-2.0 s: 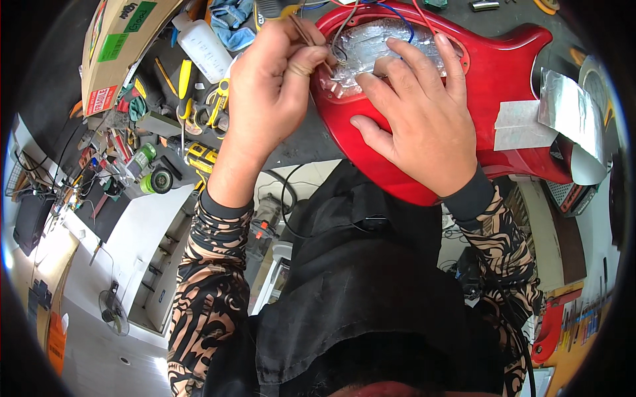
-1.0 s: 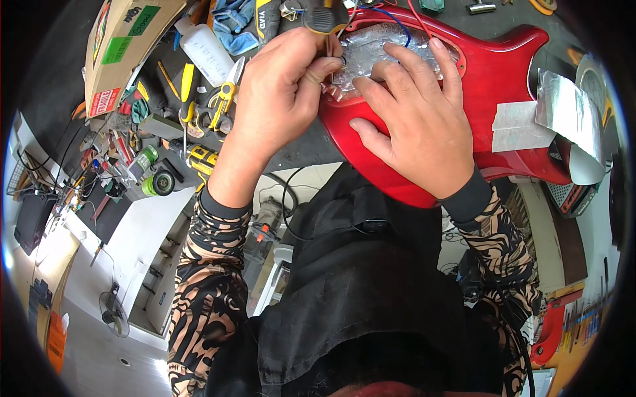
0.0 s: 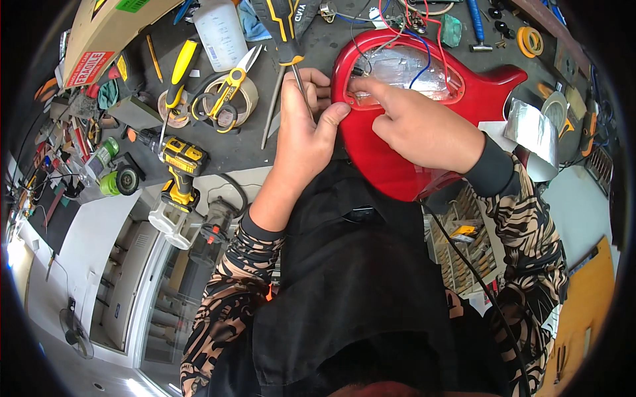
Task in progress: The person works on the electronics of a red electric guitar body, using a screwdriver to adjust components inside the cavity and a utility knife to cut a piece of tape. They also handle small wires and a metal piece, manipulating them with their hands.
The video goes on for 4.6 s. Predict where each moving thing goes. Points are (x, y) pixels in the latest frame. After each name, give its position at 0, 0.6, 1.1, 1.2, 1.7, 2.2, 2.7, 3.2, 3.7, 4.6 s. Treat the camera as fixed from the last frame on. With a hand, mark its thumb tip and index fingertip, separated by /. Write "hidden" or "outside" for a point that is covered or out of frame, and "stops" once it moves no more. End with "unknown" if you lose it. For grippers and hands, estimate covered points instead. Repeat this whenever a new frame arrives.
black and yellow screwdriver: (288, 50) (202, 74) (335, 140) (355, 196) (379, 168) (383, 153) (277, 76) (259, 68) (124, 134) (409, 123)
left hand: (347, 104)/(320, 80) (260, 108)/(274, 120) (300, 147)/(300, 144) (309, 154)/(320, 134) (323, 142)/(350, 132) (325, 143)/(341, 131) (325, 112)/(308, 102) (329, 97)/(298, 86) (202, 145)/(259, 115) (366, 147)/(373, 131)
right hand: (382, 118)/(357, 85) (409, 104)/(393, 75) (399, 120)/(394, 97) (392, 136)/(386, 105) (402, 121)/(372, 85) (400, 117)/(372, 86) (402, 95)/(378, 87) (404, 86)/(363, 78) (439, 128)/(417, 108) (460, 127)/(457, 91)

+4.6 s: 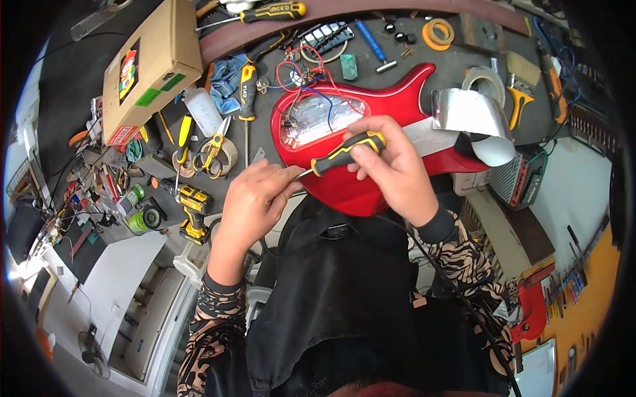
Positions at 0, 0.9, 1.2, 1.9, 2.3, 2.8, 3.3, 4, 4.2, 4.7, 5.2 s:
black and yellow screwdriver: (333, 160) (252, 124) (234, 110) hidden hidden (221, 117) stops
black and yellow screwdriver: (263, 14) (263, 14) (263, 14) (278, 2) (218, 111) (237, 157) (236, 156) (230, 162) (238, 166) (235, 163) (243, 168)
red electric guitar body: (363, 139) (363, 139) (363, 139) (363, 139) (357, 145) (357, 151) (355, 149) (351, 147) (352, 148) (350, 145) (353, 141)
left hand: (295, 186)/(296, 172) (279, 196)/(278, 191) (261, 166)/(255, 166) (276, 122)/(218, 71) (263, 130)/(250, 106) (271, 144)/(264, 134) (275, 145)/(272, 132) (275, 144)/(271, 133) (278, 145)/(274, 134) stops
right hand: (359, 151)/(357, 120) (357, 170)/(348, 151) (332, 78)/(326, 51) (264, 22)/outside (344, 106)/(329, 82) (362, 115)/(349, 87) (363, 110)/(353, 83) (363, 112)/(357, 84) (369, 114)/(363, 86) (360, 109)/(354, 78) (335, 167)/(314, 141)

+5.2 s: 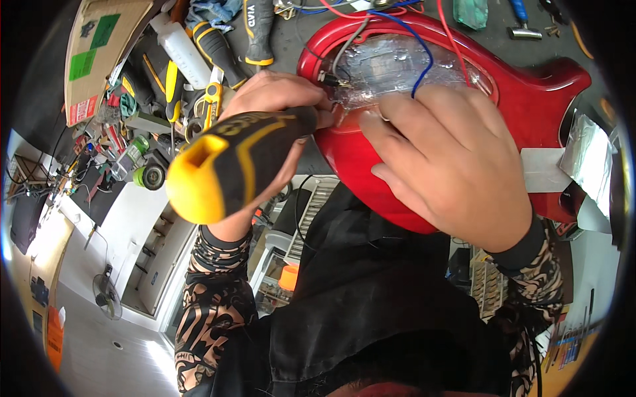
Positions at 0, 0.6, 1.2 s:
black and yellow screwdriver: (248, 154) (297, 129) (276, 81)
red electric guitar body: (442, 124) (429, 131) (429, 131)
right hand: (407, 160)/(382, 116) (403, 151)/(359, 112) (404, 153)/(353, 109)

